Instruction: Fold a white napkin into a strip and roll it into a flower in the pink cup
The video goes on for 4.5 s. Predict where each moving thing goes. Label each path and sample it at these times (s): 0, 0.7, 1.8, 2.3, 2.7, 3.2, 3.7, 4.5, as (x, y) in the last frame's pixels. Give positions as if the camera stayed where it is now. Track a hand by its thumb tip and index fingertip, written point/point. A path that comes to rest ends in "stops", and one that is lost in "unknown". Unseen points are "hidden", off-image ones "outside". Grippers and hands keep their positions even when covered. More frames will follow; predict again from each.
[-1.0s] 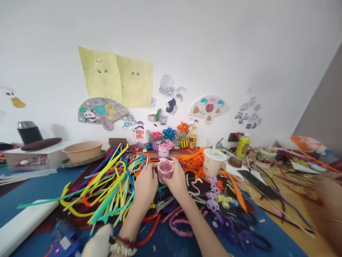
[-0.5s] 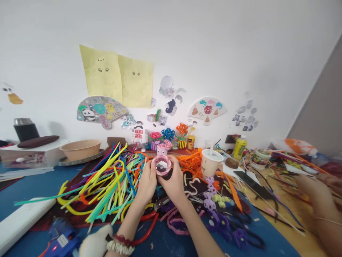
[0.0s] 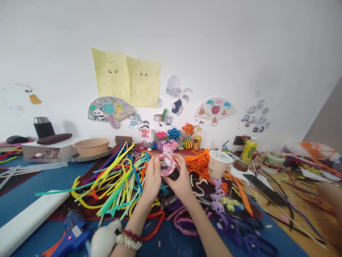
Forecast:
pink cup: (167, 166) (168, 170) (170, 170) (170, 168) (176, 166) (180, 162) (178, 164) (180, 171)
left hand: (159, 159)/(162, 156) (161, 165)/(165, 159) (163, 168)/(168, 159) (163, 163)/(165, 158) (161, 160)/(166, 157) (171, 174)/(173, 159) (174, 176)/(174, 158) (175, 174)/(172, 156)
right hand: (164, 175)/(173, 156) (164, 176)/(166, 160) (167, 175)/(168, 160) (165, 174)/(172, 159) (168, 170)/(182, 155) (171, 168)/(188, 156) (167, 171)/(178, 155) (169, 177)/(186, 159)

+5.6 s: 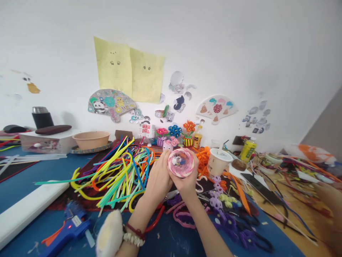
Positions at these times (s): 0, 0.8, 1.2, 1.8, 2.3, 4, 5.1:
pink cup: (181, 163) (180, 162) (179, 161) (178, 157) (174, 165) (168, 164) (169, 165)
left hand: (172, 169)/(173, 151) (174, 169)/(174, 153) (174, 168)/(175, 153) (172, 169)/(171, 153) (165, 174)/(173, 162) (161, 174)/(168, 168) (165, 169)/(170, 162)
right hand: (169, 167)/(187, 151) (169, 168)/(185, 150) (169, 168)/(184, 150) (169, 164)/(181, 149) (166, 169)/(174, 158) (162, 173)/(172, 152) (270, 182)/(260, 178)

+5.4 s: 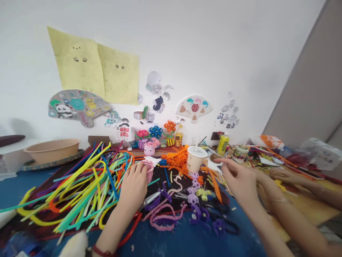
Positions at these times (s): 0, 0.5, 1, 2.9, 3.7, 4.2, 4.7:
right hand: (223, 167)/(216, 163) (147, 167)/(138, 162) (144, 173)/(139, 168) (226, 165)/(227, 166) (240, 192)/(237, 188) (239, 192)/(235, 189) (214, 191)/(213, 182)

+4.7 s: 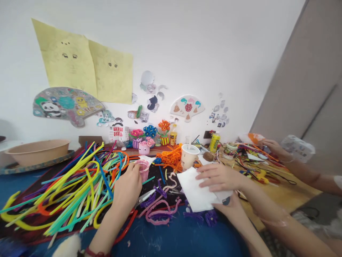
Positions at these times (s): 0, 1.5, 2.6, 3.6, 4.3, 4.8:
small white napkin: hidden (182, 182) (196, 204) (220, 168) (188, 169) (161, 183)
long white napkin: hidden hidden hidden (230, 193) (195, 209) (200, 209)
left hand: (138, 171)/(142, 168) (171, 180)/(172, 171) (187, 184)/(188, 179) (167, 192)/(169, 181) (170, 171)/(169, 163) (152, 171)/(152, 171)
right hand: (206, 186)/(206, 177) (217, 197)/(200, 183) (195, 179)/(192, 177) (217, 149)/(214, 149) (199, 155)/(197, 150) (193, 189)/(192, 184)

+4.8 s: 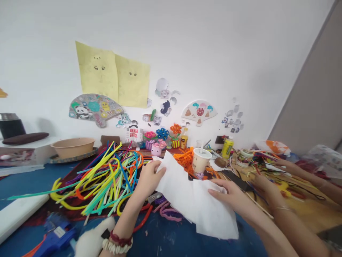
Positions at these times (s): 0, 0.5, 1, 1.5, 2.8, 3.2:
small white napkin: (174, 182) (124, 208) (104, 227) stops
long white napkin: (213, 210) (188, 232) (162, 229) (160, 228) (166, 221) (167, 216)
blue hot glue gun: (58, 234) (58, 234) (58, 234) (49, 250) outside (100, 235)
left hand: (168, 169)/(167, 170) (104, 191)/(103, 194) outside/(70, 249) outside outside outside
right hand: (207, 190)/(205, 186) (188, 190)/(182, 187) (161, 197)/(155, 196) (162, 201)/(156, 189) (142, 252)/(137, 232) (151, 233)/(144, 236)

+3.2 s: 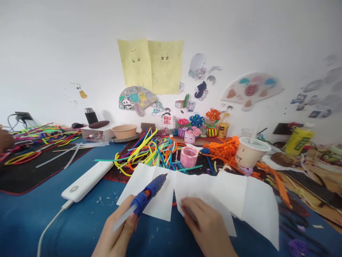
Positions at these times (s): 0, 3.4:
right hand: (188, 208)/(181, 208) (195, 206)/(190, 198)

